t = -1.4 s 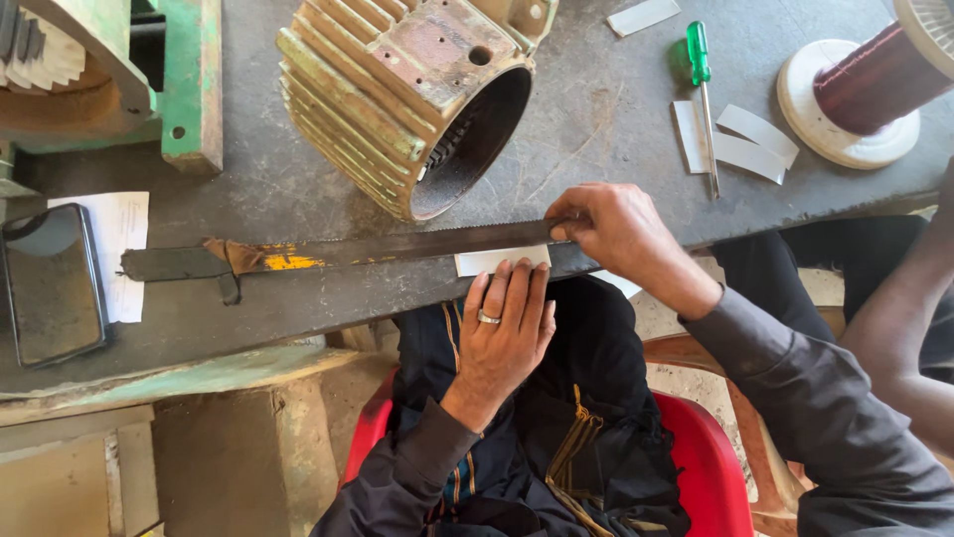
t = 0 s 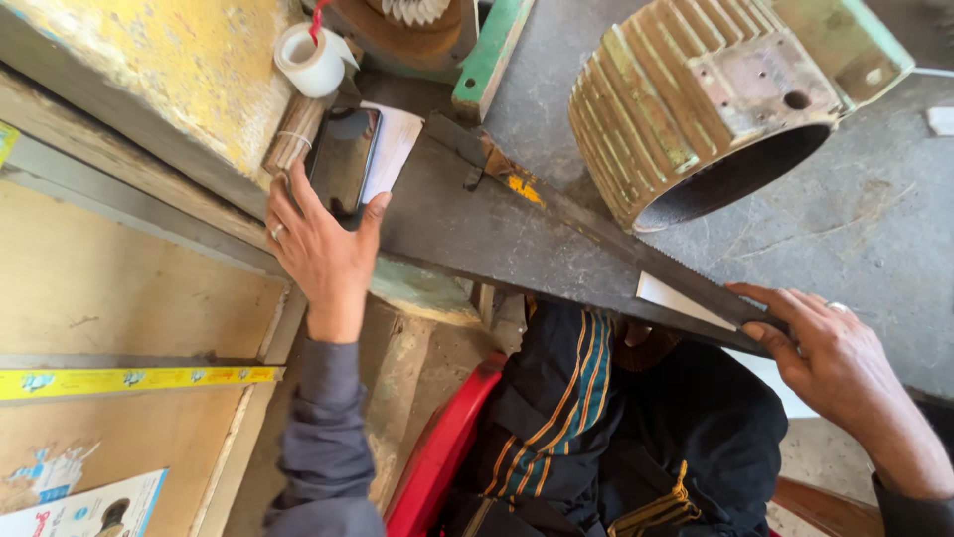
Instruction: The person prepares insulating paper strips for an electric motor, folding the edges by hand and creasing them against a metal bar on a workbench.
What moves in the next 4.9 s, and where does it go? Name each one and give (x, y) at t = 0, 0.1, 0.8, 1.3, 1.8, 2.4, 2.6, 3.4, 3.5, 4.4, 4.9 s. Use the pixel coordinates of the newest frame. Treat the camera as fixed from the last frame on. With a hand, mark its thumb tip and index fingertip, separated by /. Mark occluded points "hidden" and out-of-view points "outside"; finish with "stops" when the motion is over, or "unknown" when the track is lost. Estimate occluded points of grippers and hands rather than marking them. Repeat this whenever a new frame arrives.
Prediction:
black smartphone: (341, 164) (341, 164) (373, 143) (372, 129) (373, 118) (366, 121) (366, 121) (376, 114) (372, 115) (383, 122) (388, 118)
white paper sheet with faint markings: (388, 152) (388, 152) (399, 141) (395, 129) (399, 112) (394, 133) (394, 133) (403, 124) (402, 127) (407, 99) (409, 106)
left hand: (400, 192)/(305, 152) (393, 189)/(294, 144) (384, 177)/(341, 127) (389, 153)/(358, 106) (399, 139)/(370, 100) (637, 389)/(652, 357) (687, 384)/(699, 334) (388, 130)/(357, 98) (389, 133)/(352, 100) (405, 137)/(398, 102) (408, 120)/(388, 89)
right hand: (740, 328)/(735, 283) (737, 327)/(732, 284) (736, 326)/(732, 284) (743, 326)/(737, 286) (752, 331)/(749, 295) (739, 321)/(740, 288) (742, 305)/(749, 277) (739, 321)/(745, 292) (741, 321)/(748, 293) (746, 323)/(752, 300) (746, 324)/(753, 300)

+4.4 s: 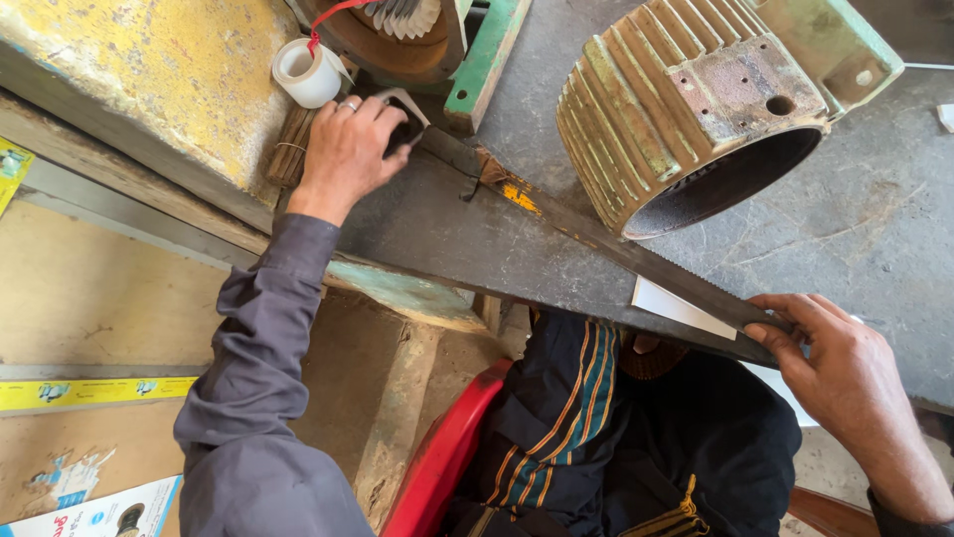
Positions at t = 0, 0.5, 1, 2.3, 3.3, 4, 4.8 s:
long metal hacksaw blade with wrapped handle: (599, 239) (599, 240) (605, 239) (632, 241) (766, 327) outside (785, 462)
white insulating paper strip: (681, 309) (681, 309) (681, 309) (690, 283) (698, 286) (698, 286) (692, 290)
left hand: (404, 150)/(396, 117) (408, 133)/(386, 104) (391, 136)/(390, 134) (721, 350)/(740, 318) (704, 351)/(713, 344) (707, 344)/(710, 341) (702, 344)/(739, 317)
right hand: (750, 330)/(758, 306) (751, 331)/(759, 306) (744, 325)/(755, 299) (818, 343)/(834, 335) outside outside (924, 391)/(815, 329)

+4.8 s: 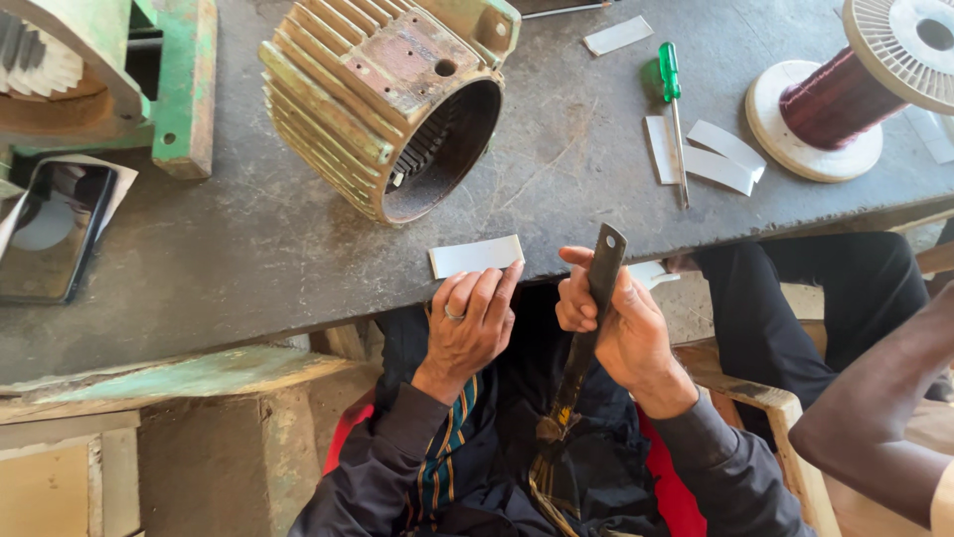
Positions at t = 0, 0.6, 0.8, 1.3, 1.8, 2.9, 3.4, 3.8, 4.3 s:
long metal hacksaw blade with wrapped handle: (578, 365) (609, 419) (528, 274) (530, 269) (524, 259) (513, 239) (523, 242) (514, 249) (512, 244)
left hand: (502, 299)/(516, 265) (511, 294)/(509, 251) (508, 297)/(496, 249) (496, 304)/(492, 254) (503, 303)/(495, 251) (512, 305)/(504, 248) stops
right hand: (631, 270)/(562, 253) (539, 296)/(543, 243) (532, 301)/(526, 255) (536, 289)/(529, 251) (532, 280)/(523, 242) (524, 263)/(512, 222) (529, 262)/(518, 221) (526, 270)/(511, 232) (529, 268)/(512, 229)

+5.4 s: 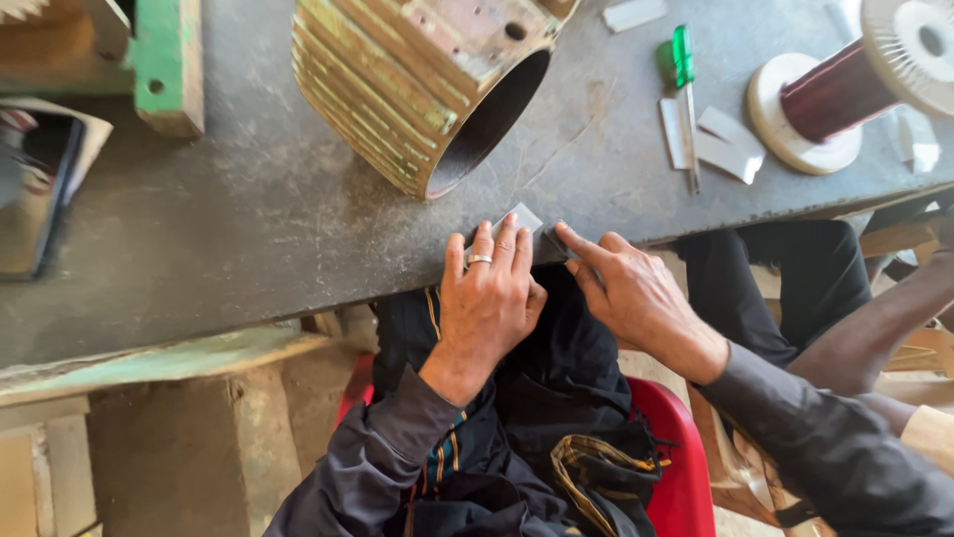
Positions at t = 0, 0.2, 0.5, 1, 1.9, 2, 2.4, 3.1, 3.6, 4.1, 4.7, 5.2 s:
long metal hacksaw blade with wrapped handle: (565, 248) (605, 233) (618, 381) (804, 232) (574, 212) (556, 223) (489, 227) (496, 234) (510, 231) (482, 235) (478, 214) (491, 228)
white insulating paper strip: (507, 228) (501, 225) (517, 278) (427, 235) (314, 261) (283, 268) (225, 281) (233, 275) (230, 291) (220, 286) (211, 291) (208, 311)
left hand: (528, 275)/(519, 224) (534, 264)/(525, 219) (526, 273)/(522, 260) (462, 253)/(474, 241) (379, 296)/(357, 266) (353, 302)/(326, 271) (300, 310)/(278, 278) (334, 312)/(290, 281) (334, 317)/(287, 285) (328, 317)/(281, 285) (321, 321)/(273, 292) (296, 341)/(253, 310)
right hand: (574, 262)/(561, 219) (602, 252)/(601, 206) (613, 268)/(601, 252) (849, 240)/(805, 224) (428, 260)/(416, 246) (411, 276)/(394, 260) (320, 256)/(303, 241) (313, 259)/(308, 246) (309, 259)/(298, 246) (287, 269)/(281, 249) (292, 230)/(284, 211) (288, 241)/(280, 229)

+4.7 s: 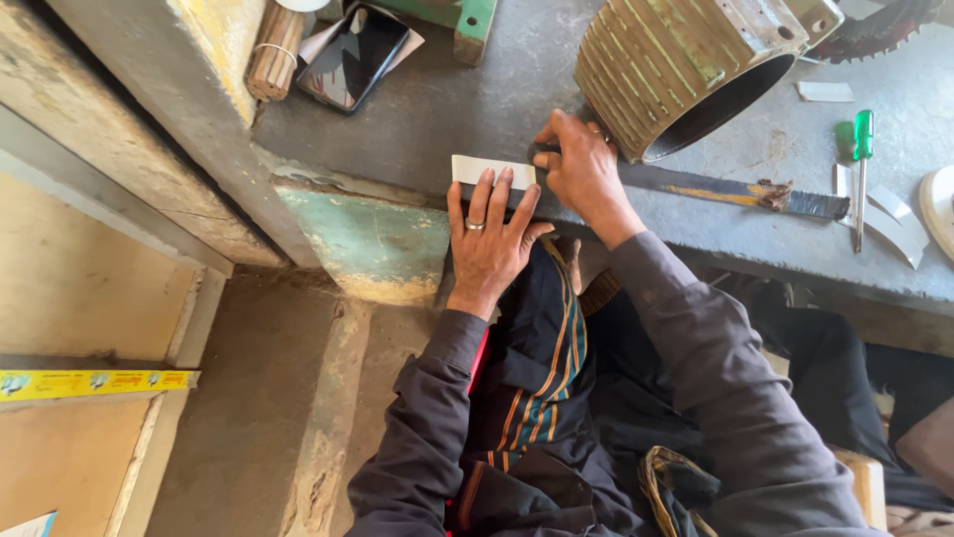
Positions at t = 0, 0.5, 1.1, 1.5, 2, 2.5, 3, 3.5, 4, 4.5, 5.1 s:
long metal hacksaw blade with wrapped handle: (690, 186) (708, 193) (711, 194) (706, 193) (708, 191) (731, 211) (770, 217) stops
white insulating paper strip: (493, 172) (505, 175) (518, 173) (526, 175) (527, 169) (527, 171) (516, 151) (527, 213) (583, 249) (593, 248) (520, 220)
left hand: (552, 222)/(533, 187) (547, 219)/(528, 187) (523, 199)/(528, 176) (525, 196)/(531, 165) (523, 190)/(530, 157) (521, 188)/(522, 161) (513, 152)/(511, 127) (529, 217)/(510, 192) (588, 227)/(583, 206) (572, 236)/(594, 209) (551, 184)/(537, 176)
right hand: (543, 159)/(546, 142) (551, 158)/(551, 147) (555, 159)/(554, 149) (552, 165)/(551, 156) (549, 163)/(549, 159) (563, 162)/(561, 149) (599, 177)/(599, 151) (552, 198)/(544, 177) (587, 221)/(599, 202) (598, 224)/(609, 209) (559, 197)/(561, 191)

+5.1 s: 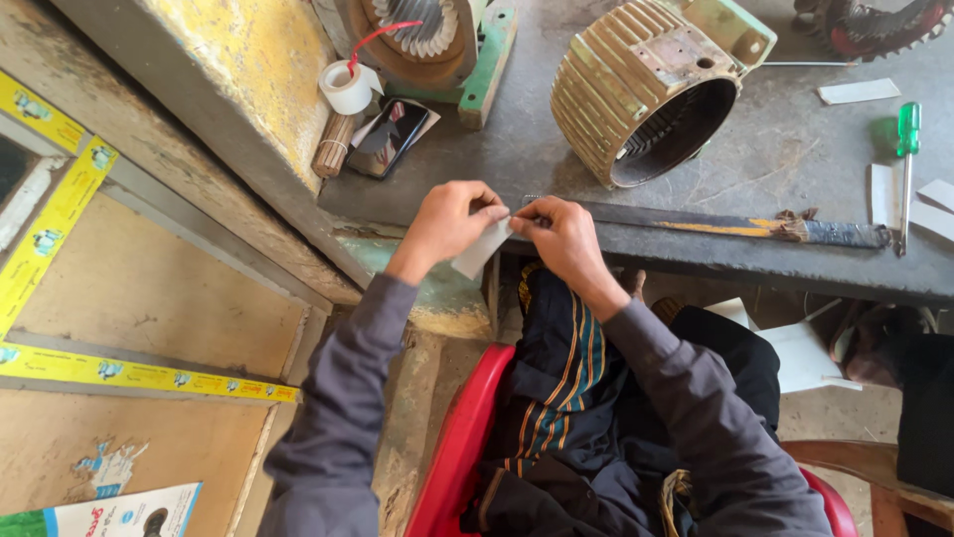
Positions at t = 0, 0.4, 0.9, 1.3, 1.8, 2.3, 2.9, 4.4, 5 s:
long metal hacksaw blade with wrapped handle: (701, 222) (684, 222) (671, 236) (658, 220) (670, 217) (667, 223) (676, 222) stops
white insulating paper strip: (483, 245) (490, 215) (459, 215) (474, 209) (477, 209) (473, 212) (472, 213) (470, 264) (498, 290)
left hand: (504, 211)/(496, 206) (497, 201)/(488, 188) (516, 263)/(488, 215) (531, 264)/(503, 214) (536, 256)/(512, 212) (516, 219)/(493, 207) (506, 220)/(495, 208) (496, 282)/(494, 263) (502, 270)/(500, 248)
right hand: (513, 221)/(519, 216) (534, 216)/(540, 191) (519, 213)/(522, 204) (513, 194)/(514, 189) (529, 197)/(532, 187) (508, 199)/(530, 187) (526, 197)/(526, 189) (511, 260)/(501, 252) (523, 267)/(526, 251)

